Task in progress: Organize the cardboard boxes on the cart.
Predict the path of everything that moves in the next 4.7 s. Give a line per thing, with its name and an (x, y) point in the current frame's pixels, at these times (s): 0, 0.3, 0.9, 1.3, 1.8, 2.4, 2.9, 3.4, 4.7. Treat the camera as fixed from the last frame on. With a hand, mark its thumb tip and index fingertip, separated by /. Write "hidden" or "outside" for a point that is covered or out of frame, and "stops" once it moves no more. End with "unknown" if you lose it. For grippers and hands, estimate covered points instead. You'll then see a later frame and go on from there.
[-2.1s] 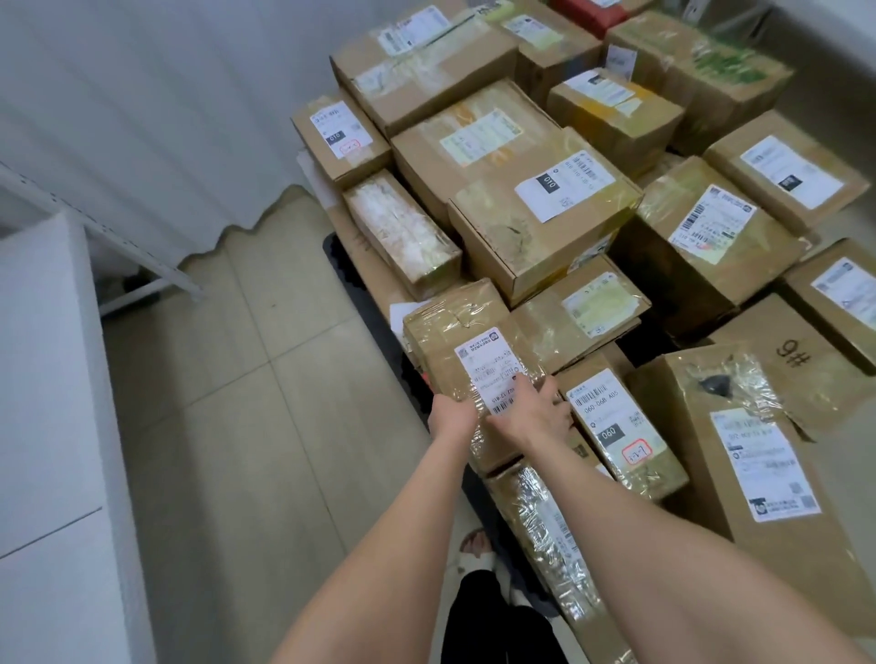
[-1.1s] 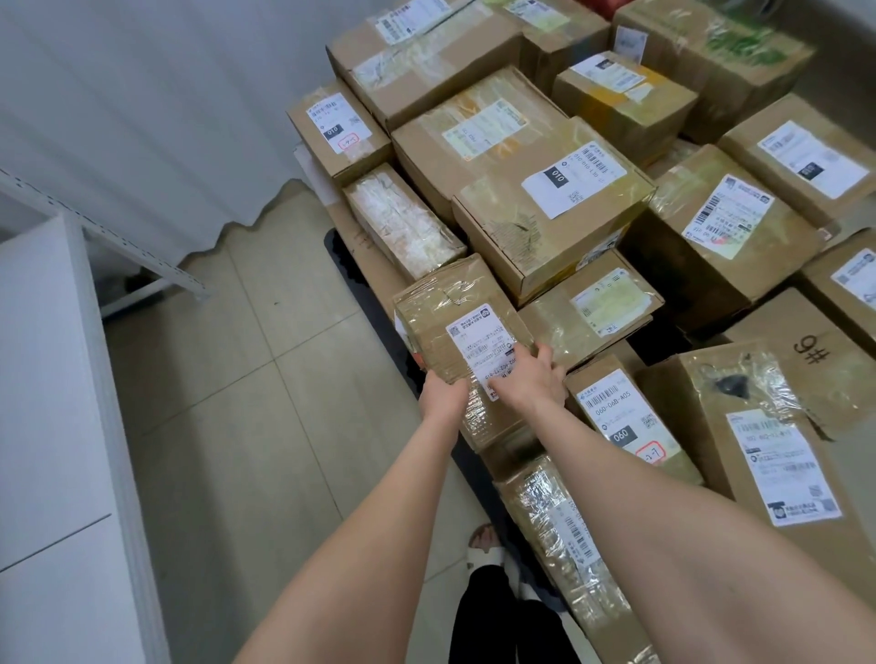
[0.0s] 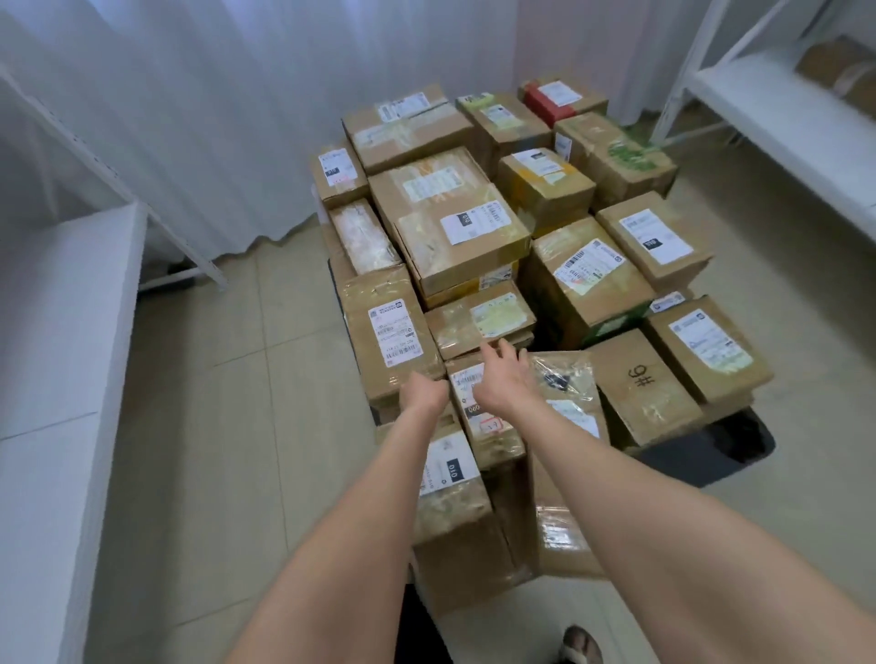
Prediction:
squarish taped box with 010 label: (438, 472) (438, 472) (429, 462) (425, 452) (427, 451) (425, 443) stops
long box with black mark under tape: (571, 459) (571, 459) (571, 459) (571, 459) (571, 459) (573, 453) (563, 430) (561, 420) (563, 416)
left hand: (439, 385)/(429, 381) (467, 417)/(457, 412) (417, 494)/(396, 496) (406, 482)/(392, 489) (420, 489)/(384, 504) (457, 438)/(429, 435) (531, 397)/(519, 396) (511, 399)/(486, 389) (516, 415)/(503, 405)
right hand: (487, 386)/(488, 338) (511, 409)/(512, 357) (453, 481)/(454, 454) (441, 467)/(447, 442) (469, 461)/(465, 431) (528, 428)/(521, 376) (554, 387)/(563, 354) (533, 396)/(535, 350) (555, 404)/(552, 363)

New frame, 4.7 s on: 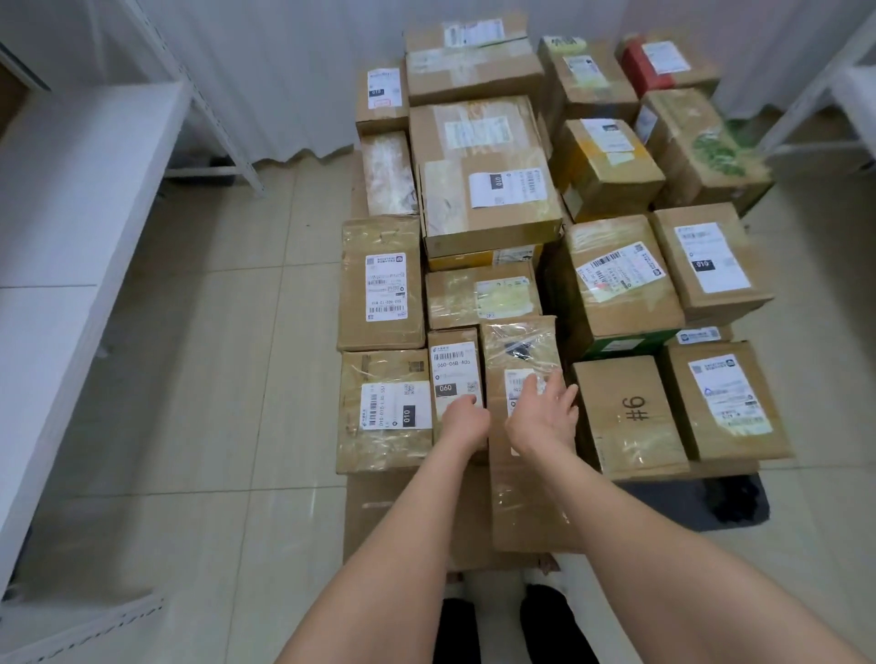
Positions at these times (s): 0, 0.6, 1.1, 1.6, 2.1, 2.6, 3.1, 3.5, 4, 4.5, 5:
plain brown box with 010 label: (709, 256) (709, 256) (709, 256) (709, 256) (709, 256) (709, 256) (707, 257) (721, 267) stops
brown box marked #6: (631, 415) (631, 415) (631, 415) (631, 415) (631, 415) (631, 415) (631, 415) (631, 415) (634, 412) (636, 411) (654, 410)
left hand: (476, 412)/(470, 396) (473, 434)/(486, 424) (422, 441)/(408, 419) (468, 456)/(452, 424) (625, 415)/(599, 381) (712, 360)/(682, 317) (709, 309)/(696, 297) (711, 329)/(693, 310) (635, 402)/(576, 387) (635, 390)/(584, 384) (653, 378)/(606, 369)
right hand: (523, 412)/(536, 368) (516, 431)/(515, 404) (534, 433)/(528, 393) (601, 472)/(603, 414) (757, 437)/(738, 374) (777, 367)/(769, 315) (737, 320)/(758, 285) (759, 337)/(781, 304) (697, 409)/(706, 366) (717, 409)/(738, 371) (734, 385)/(747, 337)

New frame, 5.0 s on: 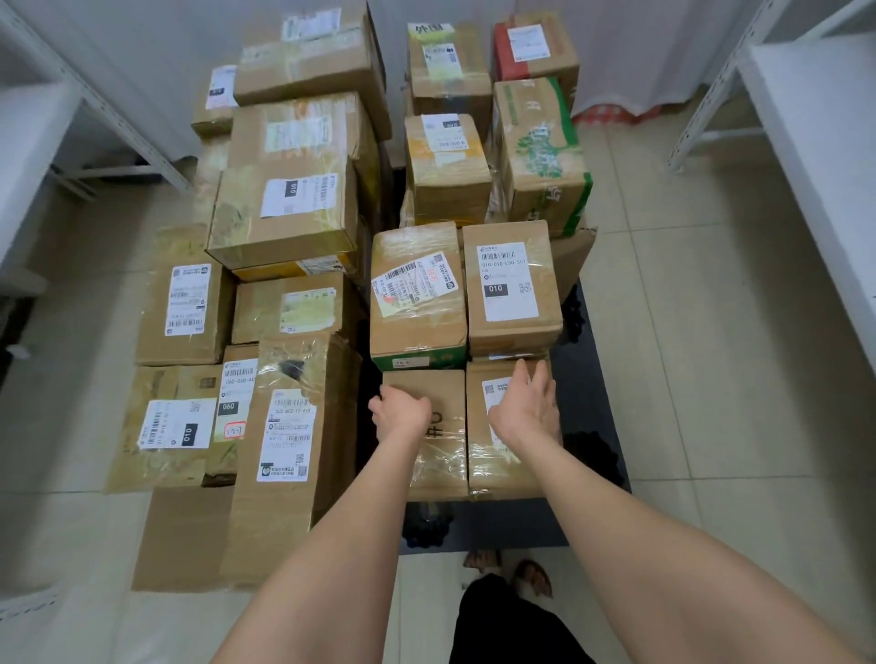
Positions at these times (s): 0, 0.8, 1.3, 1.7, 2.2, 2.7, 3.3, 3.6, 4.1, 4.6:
WETCODE box with handwritten sticker: (446, 62) (446, 62) (446, 62) (446, 62) (446, 62) (446, 62) (446, 62) (446, 62) (449, 46) (438, 80)
left hand: (421, 400)/(385, 389) (430, 363)/(450, 321) (426, 367)/(419, 339) (437, 348)/(428, 317) (595, 334)/(562, 301) (617, 213)/(577, 190) (622, 26)/(584, 24) (559, 8)/(527, 9) (484, 17)/(462, 26) (452, 70)/(424, 86)
right hand: (503, 409)/(527, 357) (494, 359)/(493, 310) (516, 368)/(508, 319) (546, 335)/(539, 279) (721, 292)/(689, 232) (731, 169)/(696, 114) outside outside outside (487, 44)/(453, 50)

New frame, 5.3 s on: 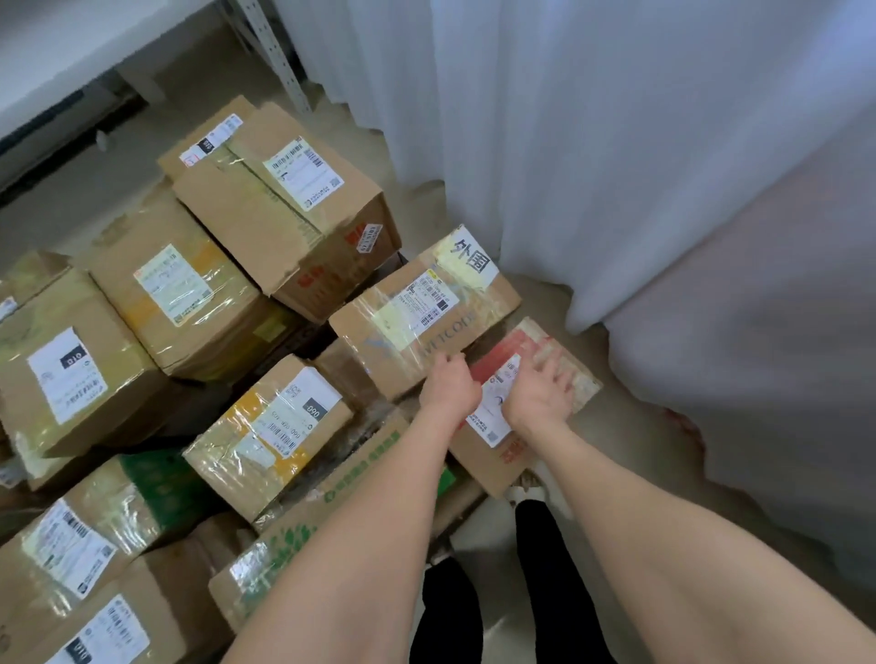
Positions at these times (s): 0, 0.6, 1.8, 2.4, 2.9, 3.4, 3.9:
brown box with red stripe: (517, 397) (506, 377) (497, 382) stops
small box with yellow tape: (268, 431) (268, 431) (286, 417) (302, 412) stops
box with green tree print: (328, 513) (328, 513) (328, 513) (336, 536) (344, 519) (343, 516) (347, 525)
left hand: (466, 381)/(456, 353) (458, 394)/(460, 373) (261, 434)/(205, 426) (255, 518)/(214, 519) (262, 544)/(247, 545) (279, 520)/(251, 516) (291, 456)/(279, 429)
right hand: (522, 396)/(535, 344) (492, 408)/(542, 377) (336, 423)/(349, 376) (359, 488)/(373, 429) (346, 524)/(366, 464) (350, 515)/(360, 452) (347, 460)/(354, 413)

